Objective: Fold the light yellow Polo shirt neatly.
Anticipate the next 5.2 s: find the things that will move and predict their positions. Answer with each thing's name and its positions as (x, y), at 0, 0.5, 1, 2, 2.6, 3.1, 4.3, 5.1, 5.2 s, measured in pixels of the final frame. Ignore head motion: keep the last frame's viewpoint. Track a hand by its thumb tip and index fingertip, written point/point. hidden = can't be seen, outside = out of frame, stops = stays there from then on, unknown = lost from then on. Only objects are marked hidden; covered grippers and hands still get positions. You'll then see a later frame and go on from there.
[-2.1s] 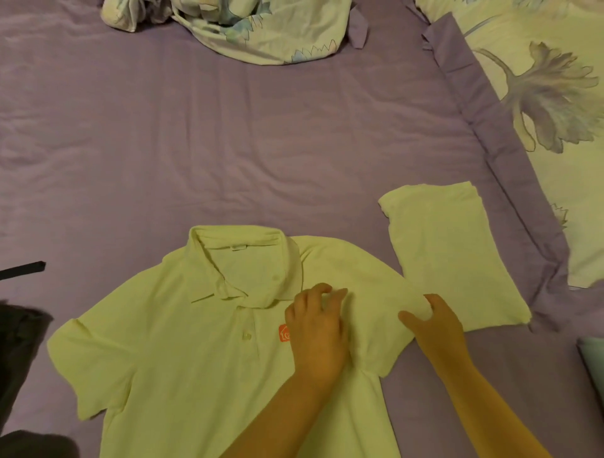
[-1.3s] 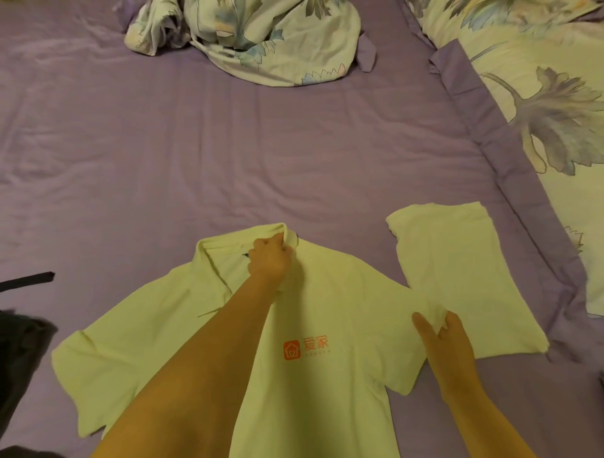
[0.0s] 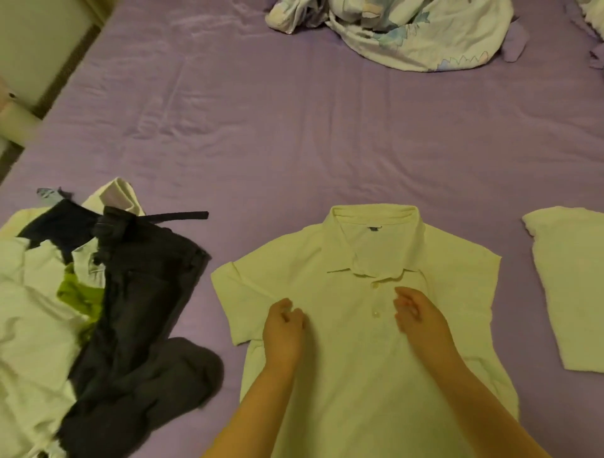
light yellow polo shirt: (368, 359) (359, 349) (351, 347) (366, 387) (382, 430) outside (374, 336) (376, 292) (372, 292)
left hand: (297, 309)/(286, 300) (227, 265)/(216, 261) (235, 285)/(227, 280) (282, 345)/(263, 309) outside outside (275, 262)/(273, 277) (400, 252)/(395, 231) (402, 254)/(392, 227)
right hand: (399, 303)/(392, 289) (271, 277)/(270, 258) (274, 276)/(286, 261) (318, 361)/(332, 330) outside outside (437, 290)/(438, 303) (417, 238)/(429, 230) (435, 251)/(442, 243)

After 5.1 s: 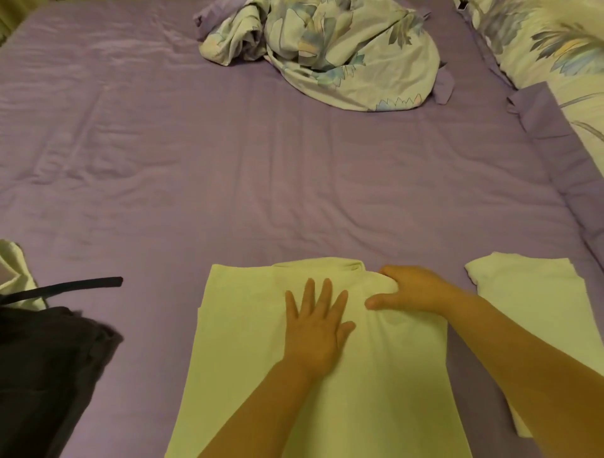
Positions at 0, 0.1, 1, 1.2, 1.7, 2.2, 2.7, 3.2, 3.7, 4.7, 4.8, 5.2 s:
light yellow polo shirt: (326, 368) (321, 366) (317, 382) (296, 388) (249, 372) (258, 375) (268, 440) outside outside outside outside outside
left hand: (349, 319)/(343, 289) (351, 317)/(339, 284) (401, 345)/(393, 318) (361, 320)/(375, 312) (189, 352)/(215, 348) (214, 408)/(179, 392) outside outside (189, 451)/(177, 430) (289, 414)/(268, 365) (292, 419)/(271, 389) (314, 432)/(318, 446)
right hand: (365, 301)/(378, 287) (386, 313)/(392, 301) (416, 377)/(429, 337) (369, 375)/(378, 313) (189, 407)/(212, 344) (287, 430)/(312, 382) outside outside (301, 407)/(305, 380) outside/(353, 429) outside outside

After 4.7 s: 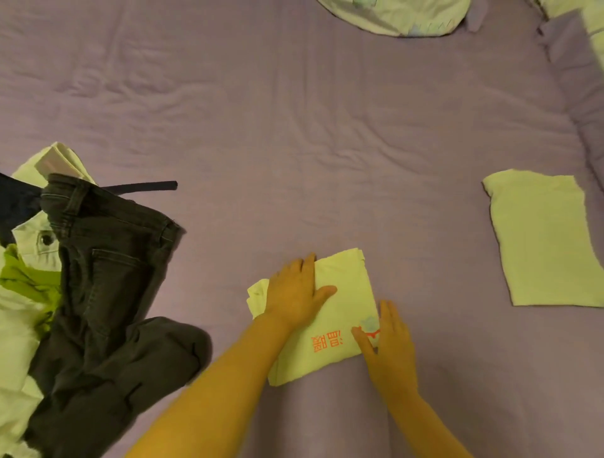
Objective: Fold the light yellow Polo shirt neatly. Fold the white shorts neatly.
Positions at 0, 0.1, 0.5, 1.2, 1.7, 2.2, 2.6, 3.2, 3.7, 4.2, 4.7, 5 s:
light yellow polo shirt: (316, 316) (320, 320) (367, 337) (530, 238) (513, 235) (530, 220) stops
white drawstring shorts: (14, 359) (14, 359) (14, 359) (14, 359) (14, 359) (14, 359) (14, 359) (14, 359) (14, 359) (14, 359) outside outside
left hand: (334, 284)/(312, 253) (337, 286)/(314, 272) (359, 289)/(357, 308) (547, 220)/(531, 218) (521, 251)/(509, 211) (543, 304)/(504, 284) (452, 452)/(409, 419) outside outside outside outside outside
right hand: (356, 322)/(382, 300) (356, 337)/(378, 323) (409, 324)/(408, 313) (603, 211)/outside (550, 251)/(571, 221) (577, 297)/(562, 271) (484, 424)/(463, 388) outside outside outside outside outside

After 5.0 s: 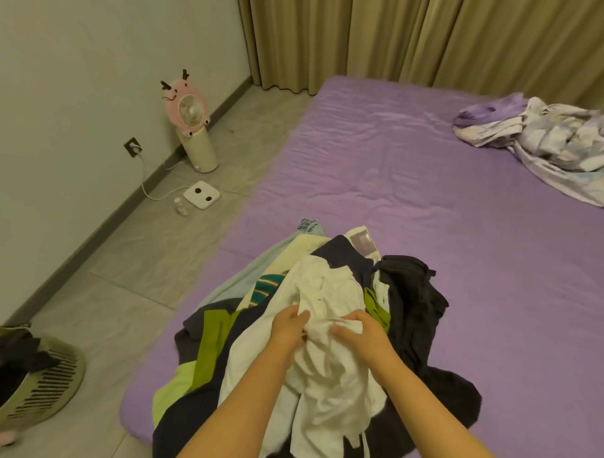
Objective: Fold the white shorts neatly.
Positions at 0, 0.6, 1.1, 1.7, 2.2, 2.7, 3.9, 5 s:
white drawstring shorts: (328, 349) (417, 361) (589, 396) outside outside outside outside outside
left hand: (305, 313)/(306, 310) (553, 294)/(532, 297) unknown
right hand: (331, 325)/(339, 324) (516, 327)/(525, 329) outside unknown

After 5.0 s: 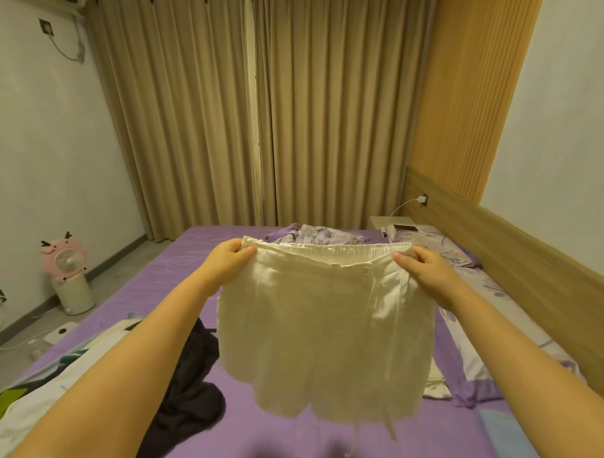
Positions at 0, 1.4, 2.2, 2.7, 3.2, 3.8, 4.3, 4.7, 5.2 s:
white drawstring shorts: (326, 330) (317, 353) (297, 398) (292, 405) (300, 382) (298, 398) (295, 397) (299, 392) (303, 389)
left hand: (255, 246)/(249, 257) (293, 246)/(293, 253) (280, 331)/(265, 343) (280, 366)/(280, 362) (287, 337)/(286, 334) (260, 386)/(264, 392) (330, 426)/(334, 424) (326, 427)/(329, 417) (305, 395)/(306, 385)
right hand: (391, 255)/(411, 267) (340, 272)/(340, 263) (314, 336)/(316, 339) (311, 364)/(314, 363) (316, 336)/(319, 339) (331, 407)/(339, 413) (350, 435)/(346, 437) (355, 434)/(353, 431) (340, 424)/(341, 421)

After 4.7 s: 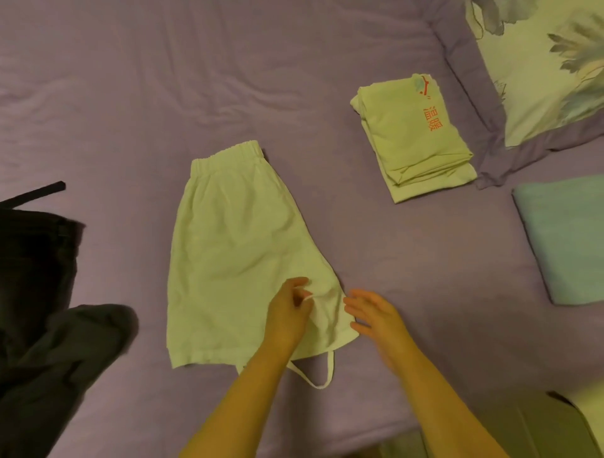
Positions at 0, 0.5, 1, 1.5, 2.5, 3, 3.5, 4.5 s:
white drawstring shorts: (247, 264) (252, 265) (250, 262) (253, 261) (252, 261) (258, 284) (254, 281) (254, 269)
left hand: (306, 300)/(306, 282) (259, 275)/(255, 257) (271, 283)/(273, 269) (268, 326)/(259, 290) (193, 331)/(184, 332) (181, 361)/(183, 371) (236, 289)/(236, 263) (235, 217)/(223, 187)
right hand: (354, 299)/(349, 292) (329, 295)/(327, 282) (326, 288)/(328, 280) (359, 282)/(361, 276) (338, 299)/(341, 307) (360, 309)/(364, 316) (279, 282)/(273, 258) (233, 177)/(256, 144)

